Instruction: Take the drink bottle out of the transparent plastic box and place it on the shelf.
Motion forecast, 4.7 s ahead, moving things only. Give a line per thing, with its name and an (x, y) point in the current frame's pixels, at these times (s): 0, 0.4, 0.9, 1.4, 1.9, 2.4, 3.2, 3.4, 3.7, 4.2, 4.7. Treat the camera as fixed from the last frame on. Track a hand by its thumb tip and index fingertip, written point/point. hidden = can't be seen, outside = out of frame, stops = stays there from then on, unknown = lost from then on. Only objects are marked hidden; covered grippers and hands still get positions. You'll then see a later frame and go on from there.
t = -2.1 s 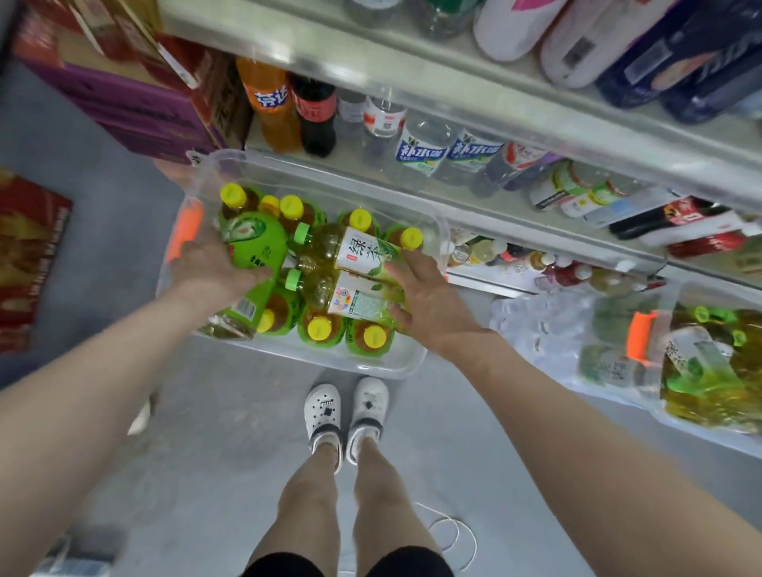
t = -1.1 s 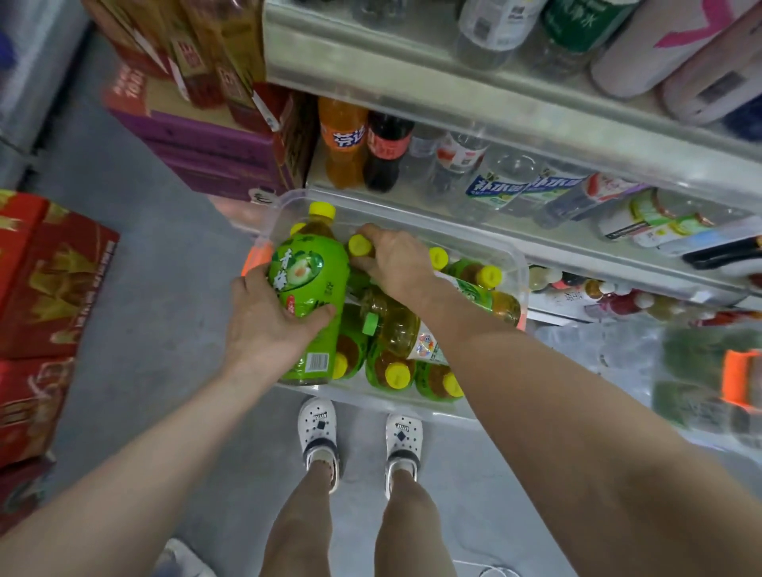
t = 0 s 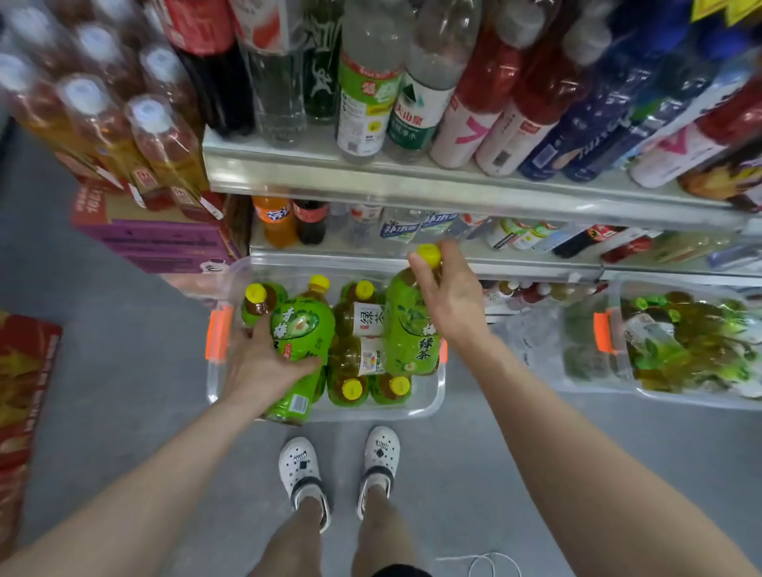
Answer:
large green tea bottle with yellow cap: (299, 349) (302, 353) (312, 351) (337, 333) hidden hidden hidden hidden hidden hidden hidden
large green tea bottle with yellow cap: (413, 315) (407, 296) (401, 296) (461, 294) outside hidden outside outside outside outside outside
left hand: (323, 363)/(277, 314) (328, 357)/(282, 320) (326, 353)/(302, 330) (358, 340)/(321, 296) (625, 155)/outside unknown
right hand: (411, 251)/(425, 260) (380, 272)/(409, 240) (385, 294)/(412, 246) (452, 279)/(485, 229) outside unknown

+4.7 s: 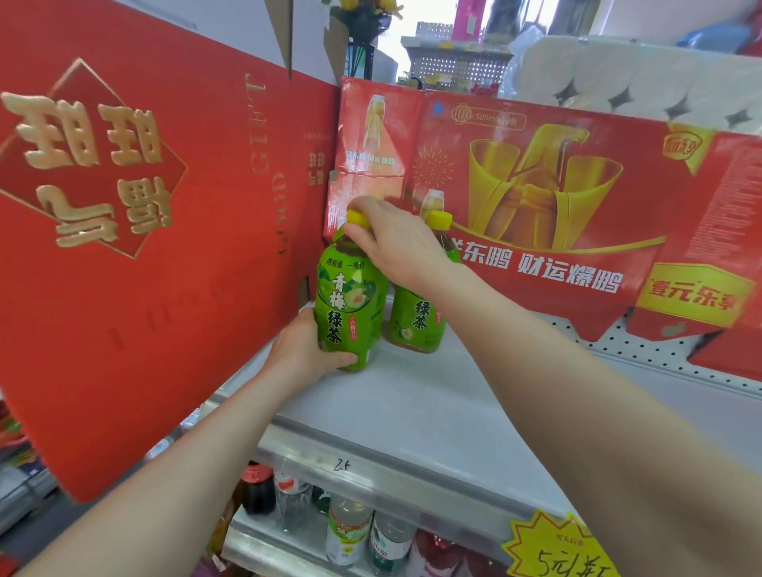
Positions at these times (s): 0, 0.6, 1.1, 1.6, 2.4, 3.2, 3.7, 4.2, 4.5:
large green tea bottle with yellow cap: (350, 297) (340, 285) stops
left hand: (355, 359)/(327, 317) (343, 394)/(328, 334) outside outside outside outside outside outside outside
right hand: (344, 223)/(352, 208) (398, 325)/(405, 278) outside outside outside outside outside outside outside

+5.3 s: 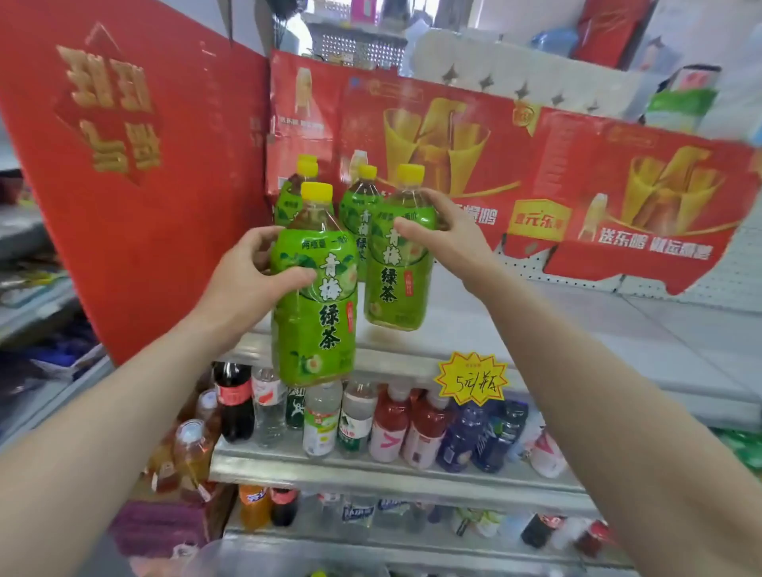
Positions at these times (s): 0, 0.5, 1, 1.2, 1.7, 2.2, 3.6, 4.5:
large green tea bottle with yellow cap: (400, 253) (364, 247) (359, 247) (359, 247) (359, 247) (359, 247) (359, 247) hidden
large green tea bottle with yellow cap: (314, 292) (307, 268) (380, 250) (421, 251) (428, 249) (415, 238) (416, 225) hidden
left hand: (320, 277)/(298, 235) (309, 253)/(292, 218) (385, 232)/(360, 204) (416, 226)/(400, 193) (380, 250)/(383, 187) (381, 250)/(384, 188) (320, 244)/(286, 182) outside
right hand: (397, 219)/(413, 191) (358, 218)/(375, 192) (384, 211)/(380, 189) (420, 218)/(422, 198) (422, 223)/(432, 200) (410, 214)/(426, 195) (355, 225)/(383, 191) outside

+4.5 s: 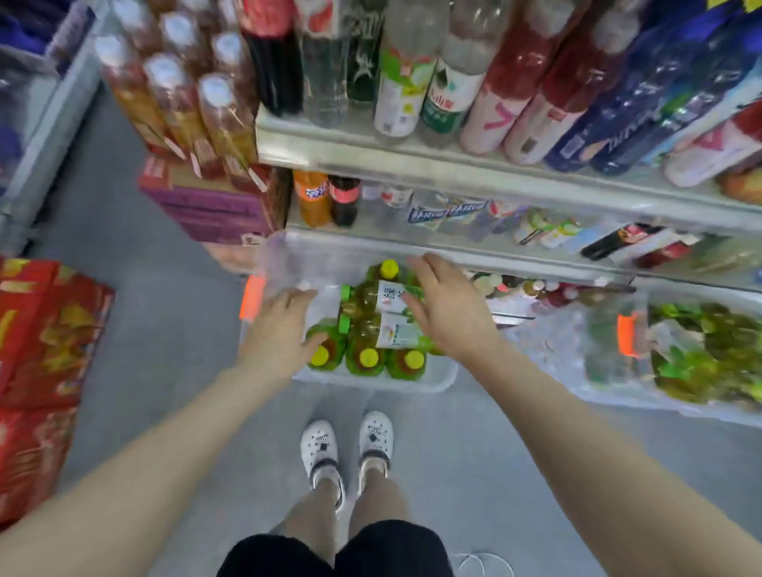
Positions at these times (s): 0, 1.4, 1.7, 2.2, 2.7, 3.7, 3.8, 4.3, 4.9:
large green tea bottle with yellow cap: (324, 347) (318, 325) (300, 288) (286, 242) (282, 252) (346, 291) (338, 294) (313, 305) (373, 280)
large green tea bottle with yellow cap: (387, 272) (382, 272) (378, 271) (341, 258) (384, 253) (379, 297) (374, 296) (366, 291) (487, 250)
left hand: (323, 338)/(311, 299) (325, 351)/(313, 311) (317, 300)/(286, 266) (311, 253)/(270, 216) (300, 234)/(253, 210) (352, 257)/(332, 260) (341, 260)/(323, 263) (313, 270)/(298, 269) (404, 227)/(362, 195)
right hand: (406, 296)/(414, 262) (386, 273)/(388, 254) (377, 275)/(389, 267) (339, 239)/(354, 233) (403, 197)/(419, 203) (389, 317)/(391, 295) (389, 320)/(392, 294) (357, 306)/(378, 269) (460, 252)/(512, 206)

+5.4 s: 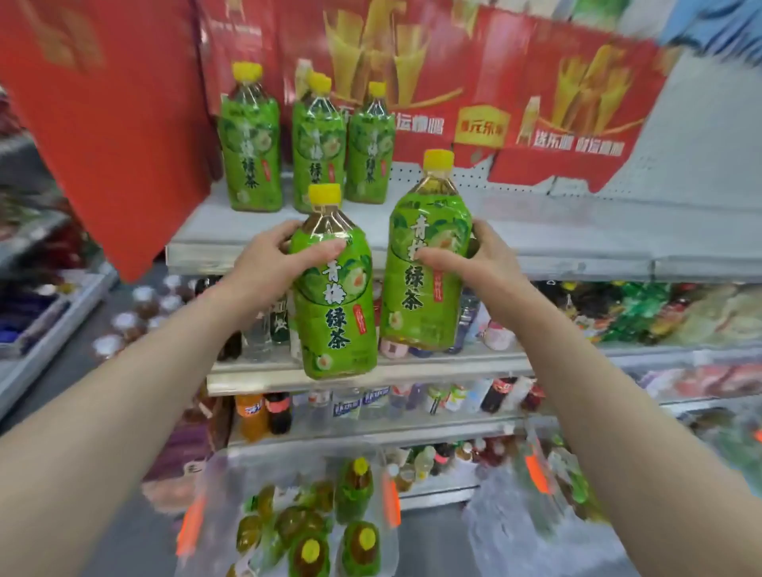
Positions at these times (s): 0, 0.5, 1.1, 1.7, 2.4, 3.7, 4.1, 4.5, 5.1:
large green tea bottle with yellow cap: (332, 288) (327, 181) (327, 179) (373, 158) (457, 172) (415, 163) (412, 161) (416, 171) (416, 171)
large green tea bottle with yellow cap: (426, 258) (387, 167) (370, 176) (359, 184) stops
left hand: (342, 250)/(332, 237) (356, 115)/(308, 110) (351, 124)/(323, 110) (406, 94)/(358, 82) (398, 139)/(390, 83) (393, 161)/(388, 81) (393, 162)/(388, 82) (389, 162)/(383, 107) (311, 366)/(308, 343)
right hand: (416, 258)/(441, 231) (388, 157)/(406, 129) (377, 165)/(386, 138) (405, 119)/(394, 104) (466, 147)/(473, 129) (413, 131)/(435, 119) (413, 132)/(435, 116) (433, 135)/(443, 114) (402, 338)/(403, 309)

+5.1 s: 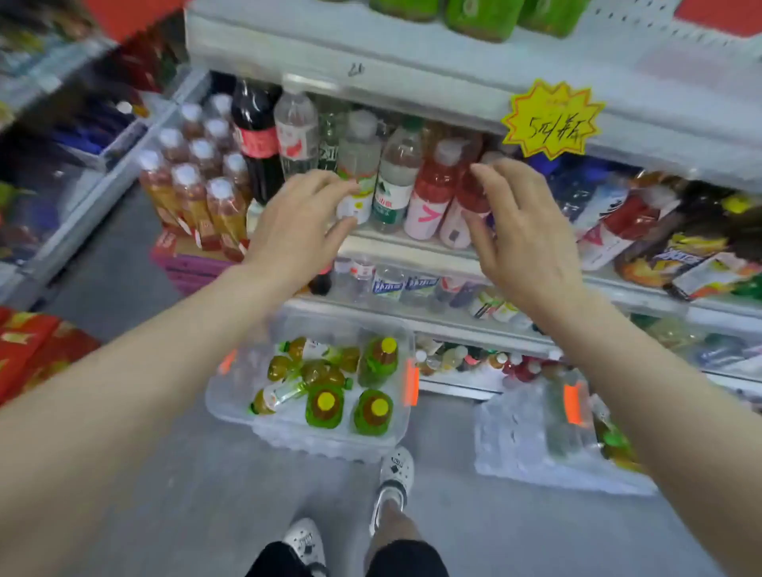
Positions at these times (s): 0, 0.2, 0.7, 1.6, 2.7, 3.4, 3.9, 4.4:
large green tea bottle with yellow cap: (324, 406) (324, 406) (327, 398) (302, 384) (328, 350) (582, 147) outside outside
large green tea bottle with yellow cap: (380, 359) (380, 359) (370, 357) (341, 365) (403, 327) outside outside outside
left hand: (350, 222)/(352, 191) (319, 341)/(319, 313) (339, 410)/(324, 382) (299, 377)/(276, 380) (341, 352)/(316, 305) (604, 85)/(564, 3) outside outside
right hand: (477, 210)/(490, 170) (405, 328)/(408, 296) (396, 363)/(381, 333) (333, 367)/(332, 345) (389, 329)/(416, 280) outside outside outside

